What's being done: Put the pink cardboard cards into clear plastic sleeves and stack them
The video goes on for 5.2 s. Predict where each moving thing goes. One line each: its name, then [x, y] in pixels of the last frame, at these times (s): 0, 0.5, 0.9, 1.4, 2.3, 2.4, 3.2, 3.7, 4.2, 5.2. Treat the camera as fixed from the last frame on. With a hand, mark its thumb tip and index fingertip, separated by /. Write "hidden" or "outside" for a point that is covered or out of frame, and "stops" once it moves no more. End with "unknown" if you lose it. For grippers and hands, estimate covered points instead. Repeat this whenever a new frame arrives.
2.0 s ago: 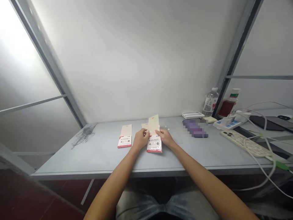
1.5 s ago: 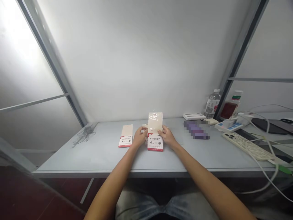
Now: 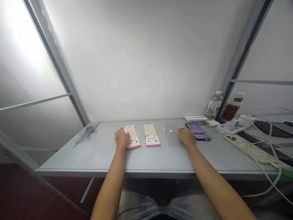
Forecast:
pink cardboard card: [152, 135] [152, 135] [153, 135] [158, 128] [157, 133] [157, 134] [156, 137] [157, 137] [156, 137] [157, 131]
clear plastic sleeve: [152, 135] [152, 135] [153, 135] [158, 128] [157, 133] [157, 133] [156, 136] [157, 137] [156, 137] [157, 130]
left hand: [129, 133]/[126, 130] [152, 138]/[148, 138] [146, 139]/[147, 138] [149, 133]/[149, 128] [153, 134]/[153, 138] [153, 134]/[153, 138] [150, 136]/[153, 138] [152, 135]/[154, 138] [151, 135]/[153, 136] [149, 130]/[151, 132]
right hand: [179, 129]/[181, 130] [164, 131]/[163, 134] [160, 134]/[159, 138] [162, 129]/[159, 134] [159, 135]/[157, 138] [158, 135]/[157, 139] [159, 139]/[156, 141] [159, 139]/[158, 141] [158, 139]/[157, 141] [159, 135]/[157, 132]

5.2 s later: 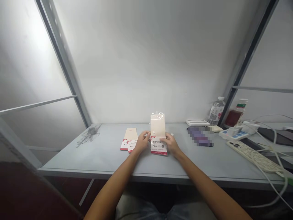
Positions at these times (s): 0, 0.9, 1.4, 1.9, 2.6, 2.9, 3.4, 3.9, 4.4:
pink cardboard card: [158, 134] [158, 135] [156, 137] [156, 138] [153, 137] [153, 136] [143, 137] [136, 137] [136, 140]
clear plastic sleeve: [158, 133] [158, 133] [156, 136] [156, 137] [157, 136] [157, 135] [158, 136] [172, 138] [172, 138]
left hand: [150, 133]/[152, 135] [151, 134]/[153, 136] [152, 135]/[151, 139] [154, 139]/[154, 138] [151, 134]/[150, 138] [151, 134]/[150, 138] unknown
right hand: [161, 139]/[158, 135] [160, 139]/[158, 134] [160, 135]/[158, 140] [160, 136]/[159, 143] [160, 135]/[161, 144] [160, 135]/[161, 143] [161, 134]/[163, 142] [178, 134]/[181, 141] [182, 128]/[183, 128]

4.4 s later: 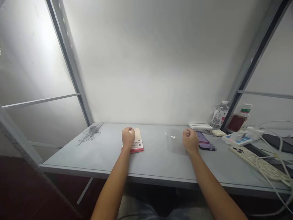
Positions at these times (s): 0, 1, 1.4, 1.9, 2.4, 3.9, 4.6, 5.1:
pink cardboard card: [137, 140] [134, 140] [134, 140] [134, 140] [135, 139] [150, 144] [147, 139] [147, 139]
clear plastic sleeve: [175, 141] [175, 141] [175, 141] [174, 139] [176, 137] [171, 137] [166, 139] [166, 141]
left hand: [133, 129]/[134, 130] [141, 132]/[138, 136] [141, 140]/[130, 135] [139, 141]/[130, 137] [135, 140]/[130, 138] [150, 135]/[150, 139] [145, 130]/[146, 132] [144, 130]/[145, 132]
right hand: [185, 131]/[186, 130] [174, 135]/[172, 139] [172, 141]/[182, 139] [173, 141]/[182, 137] [178, 134]/[178, 133] [176, 130]/[169, 128] [169, 134]/[161, 134] [168, 135]/[160, 136]

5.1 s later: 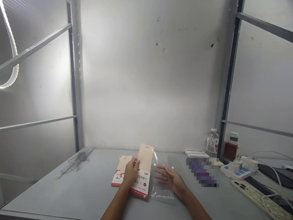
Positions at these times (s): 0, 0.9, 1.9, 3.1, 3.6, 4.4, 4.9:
pink cardboard card: [143, 170] [144, 167] [144, 163] [146, 167] [148, 170] [147, 174] [147, 170]
clear plastic sleeve: [163, 175] [160, 171] [160, 166] [162, 169] [165, 173] stops
right hand: [165, 166]/[158, 167] [160, 169]/[154, 169] [158, 177]/[152, 176] [160, 180]/[160, 159] [165, 173]/[165, 156] [169, 169]/[165, 156] [167, 167]/[161, 159]

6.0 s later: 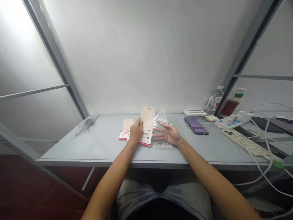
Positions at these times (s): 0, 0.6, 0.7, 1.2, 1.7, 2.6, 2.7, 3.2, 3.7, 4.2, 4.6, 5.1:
pink cardboard card: [146, 126] [147, 126] [147, 127] [147, 127] [151, 127] [155, 128] [156, 130] [155, 132] [158, 127] [155, 132] [154, 131] [153, 127]
clear plastic sleeve: [162, 129] [160, 128] [160, 128] [159, 129] [159, 129] [157, 129] [157, 130] [156, 131] [158, 128] [155, 132] [155, 131] [153, 127]
left hand: [142, 121]/[144, 119] [142, 121]/[144, 120] [142, 121]/[144, 119] [142, 121]/[144, 118] [147, 122]/[146, 119] [152, 128]/[147, 130] [153, 128]/[149, 130] [154, 132]/[150, 134] [148, 122]/[153, 126] [153, 127]/[150, 133] [153, 128]/[151, 133] [146, 123]/[145, 126]
right hand: [163, 125]/[157, 121] [160, 127]/[154, 124] [160, 127]/[154, 125] [159, 127]/[153, 128] [157, 129]/[151, 131] [157, 130]/[154, 132] [157, 131]/[153, 131] [155, 133]/[153, 134] [158, 128]/[156, 130] [156, 133]/[153, 133] [156, 133]/[152, 134] [157, 130]/[155, 127]

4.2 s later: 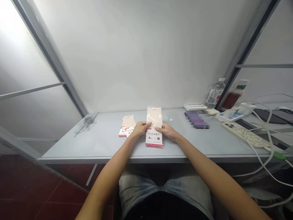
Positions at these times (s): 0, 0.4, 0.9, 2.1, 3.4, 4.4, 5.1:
pink cardboard card: [130, 126] [130, 126] [130, 126] [131, 126] [126, 128] [128, 127] [147, 144]
clear plastic sleeve: [173, 122] [173, 122] [173, 122] [174, 123] [167, 115] [167, 116] [165, 119]
left hand: [152, 123]/[150, 128] [152, 124]/[150, 128] [145, 118]/[144, 122] [135, 127]/[124, 121] [126, 128]/[119, 121] [127, 125]/[121, 121] [152, 130]/[152, 125]
right hand: [155, 128]/[152, 129] [155, 129]/[152, 129] [156, 126]/[155, 122] [170, 124]/[179, 116] [169, 117]/[168, 117] [169, 118]/[167, 118] [169, 117]/[166, 114]

